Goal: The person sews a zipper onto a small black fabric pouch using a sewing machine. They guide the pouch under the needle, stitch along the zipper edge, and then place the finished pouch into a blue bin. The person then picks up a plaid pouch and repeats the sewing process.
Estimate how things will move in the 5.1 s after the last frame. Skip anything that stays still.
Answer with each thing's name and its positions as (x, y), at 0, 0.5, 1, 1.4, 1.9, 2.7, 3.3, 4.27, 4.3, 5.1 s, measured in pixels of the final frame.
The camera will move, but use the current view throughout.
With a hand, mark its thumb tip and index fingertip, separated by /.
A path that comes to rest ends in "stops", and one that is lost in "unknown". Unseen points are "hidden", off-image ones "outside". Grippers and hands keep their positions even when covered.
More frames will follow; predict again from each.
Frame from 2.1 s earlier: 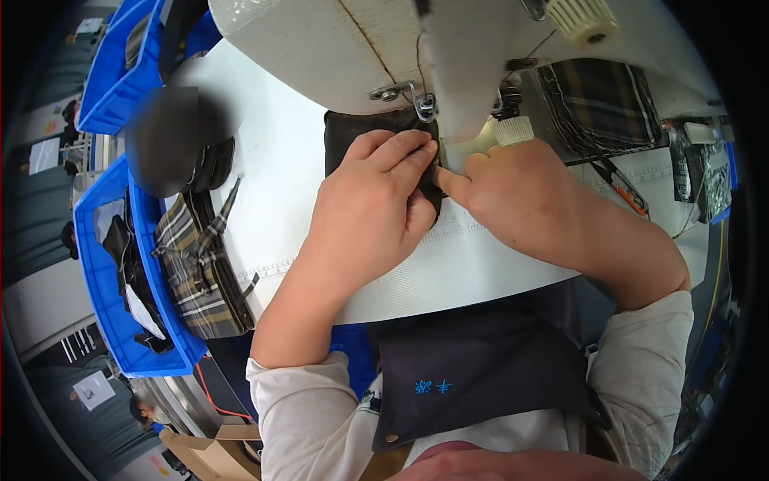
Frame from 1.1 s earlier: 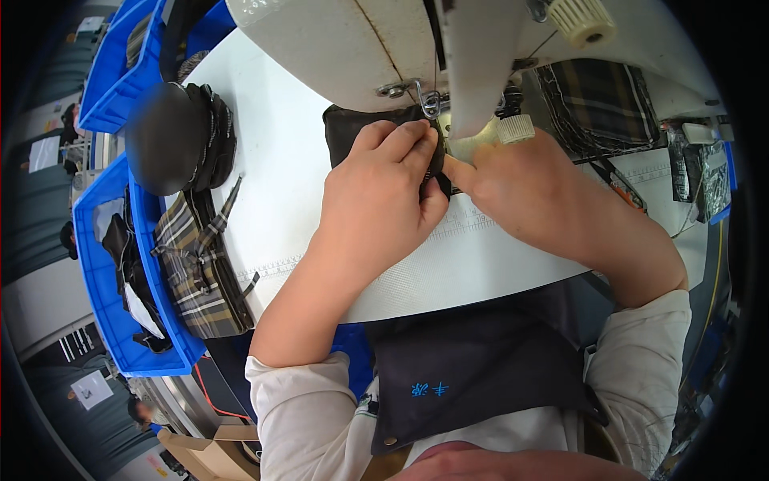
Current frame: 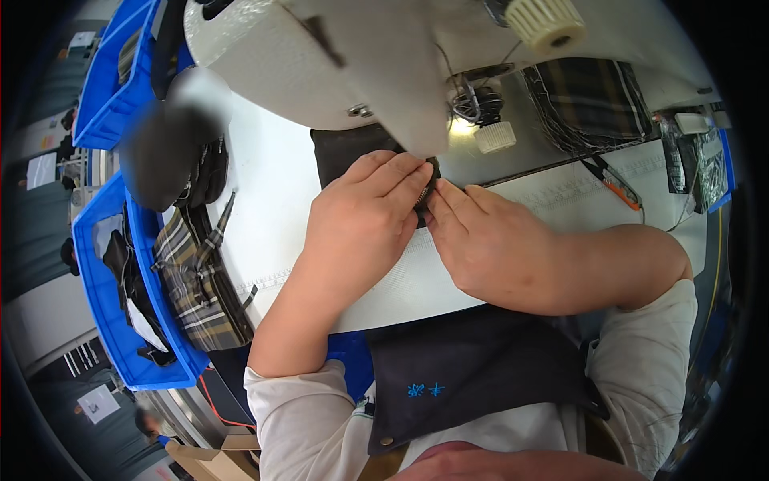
black fabric pouch with zipper: (367, 161) (360, 145) (358, 155) (370, 154) (368, 157) (362, 145) (355, 141) (353, 140) (354, 141) (340, 134)
left hand: (397, 207)/(428, 168) (393, 180)/(418, 142) (397, 167)/(397, 147) (408, 162)/(392, 150) (405, 179)/(417, 154) (408, 183)/(424, 156) (401, 165)/(416, 142) (393, 172)/(415, 147) (394, 172)/(416, 147) (398, 162)/(417, 136)
right hand: (469, 243)/(452, 214) (455, 211)/(440, 183) (459, 212)/(437, 183) (456, 219)/(439, 192) (460, 233)/(444, 204) (459, 222)/(449, 202) (444, 209)/(435, 191) (445, 210)/(437, 195) (446, 209)/(437, 194) (454, 207)/(428, 179)

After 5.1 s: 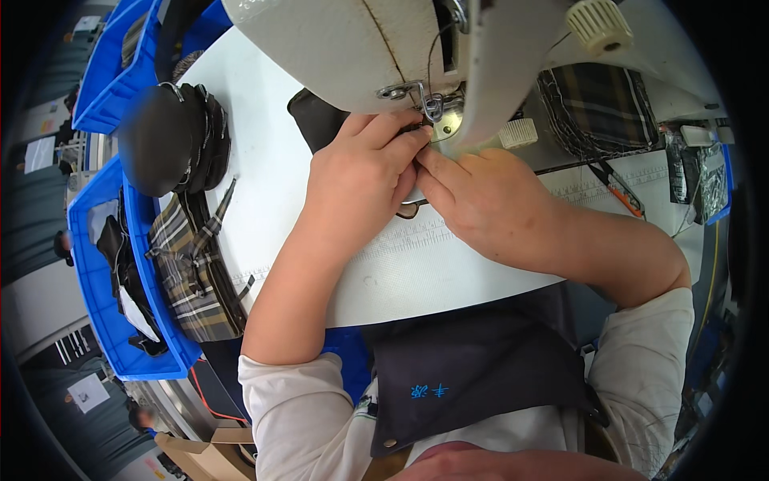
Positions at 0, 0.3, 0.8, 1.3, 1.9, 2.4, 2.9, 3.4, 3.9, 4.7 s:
black fabric pouch with zipper: (348, 124) (346, 124) (341, 126) (348, 125) (363, 157) (364, 147) (360, 141) (351, 145) (354, 153) (361, 159)
left hand: (405, 156)/(427, 130) (406, 154)/(427, 129) (409, 141)/(417, 120) (380, 147)/(403, 124) (386, 189)/(415, 136) (394, 153)/(404, 126) (404, 167)/(419, 146) (408, 169)/(425, 146) (416, 156)/(423, 133) (391, 188)/(403, 145)
right hand: (459, 204)/(434, 174) (454, 196)/(445, 179) (454, 188)/(444, 170) (426, 227)/(400, 176) (436, 217)/(425, 193) (436, 219)/(417, 186) (444, 227)/(428, 193) (449, 221)/(430, 189) (457, 211)/(450, 192) (439, 223)/(425, 192)

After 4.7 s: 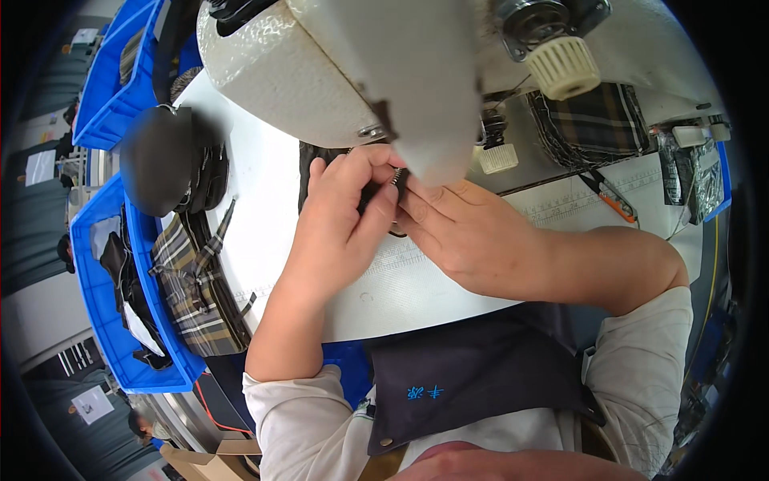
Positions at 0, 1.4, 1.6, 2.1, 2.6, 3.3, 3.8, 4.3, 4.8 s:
black fabric pouch with zipper: (354, 180) (365, 192) (365, 193) (363, 193) (360, 179) (353, 170) (352, 162) (352, 170) (353, 171)
left hand: (384, 207)/(394, 165) (405, 196)/(421, 168) (404, 194)/(420, 166) (408, 192)/(419, 168) (413, 187)/(420, 162) (407, 166)/(413, 145) (407, 157)/(412, 139) (402, 181)/(413, 160) (407, 173)/(409, 159)
right hand: (432, 239)/(417, 209) (450, 253)/(431, 217) (450, 253)/(431, 218) (453, 253)/(433, 218) (451, 241)/(441, 213) (443, 223)/(435, 198) (444, 217)/(428, 186) (446, 221)/(438, 198) (445, 225)/(431, 199)

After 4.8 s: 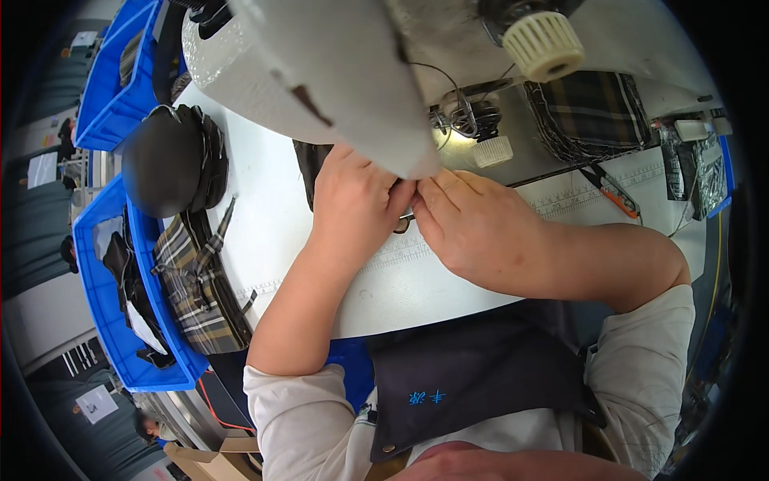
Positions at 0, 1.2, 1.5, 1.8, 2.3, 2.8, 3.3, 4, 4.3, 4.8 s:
left hand: (406, 169)/(407, 155) (404, 174)/(408, 139) (415, 173)/(414, 139) (414, 163)/(411, 133) (386, 148)/(392, 140) (403, 155)/(390, 137) (395, 156)/(398, 135) (401, 169)/(405, 147) (404, 165)/(413, 139) (405, 160)/(412, 136)
right hand: (445, 222)/(430, 195) (449, 205)/(436, 185) (455, 200)/(441, 181) (457, 191)/(443, 171) (450, 195)/(443, 182) (442, 204)/(434, 191) (439, 205)/(433, 192) (445, 204)/(436, 189) (447, 201)/(435, 179) (451, 196)/(434, 167)

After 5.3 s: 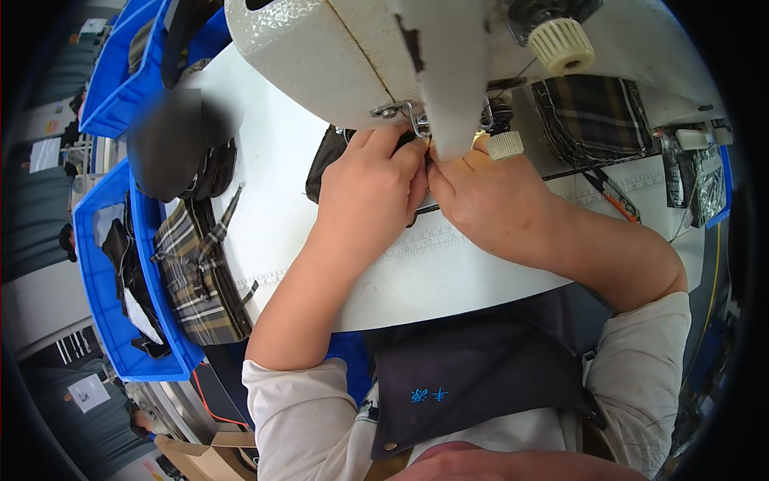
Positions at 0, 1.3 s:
black fabric pouch with zipper: (364, 166) (385, 179)
left hand: (416, 164)/(423, 137) (391, 127)/(400, 123)
right hand: (457, 195)/(449, 177) (433, 178)/(429, 180)

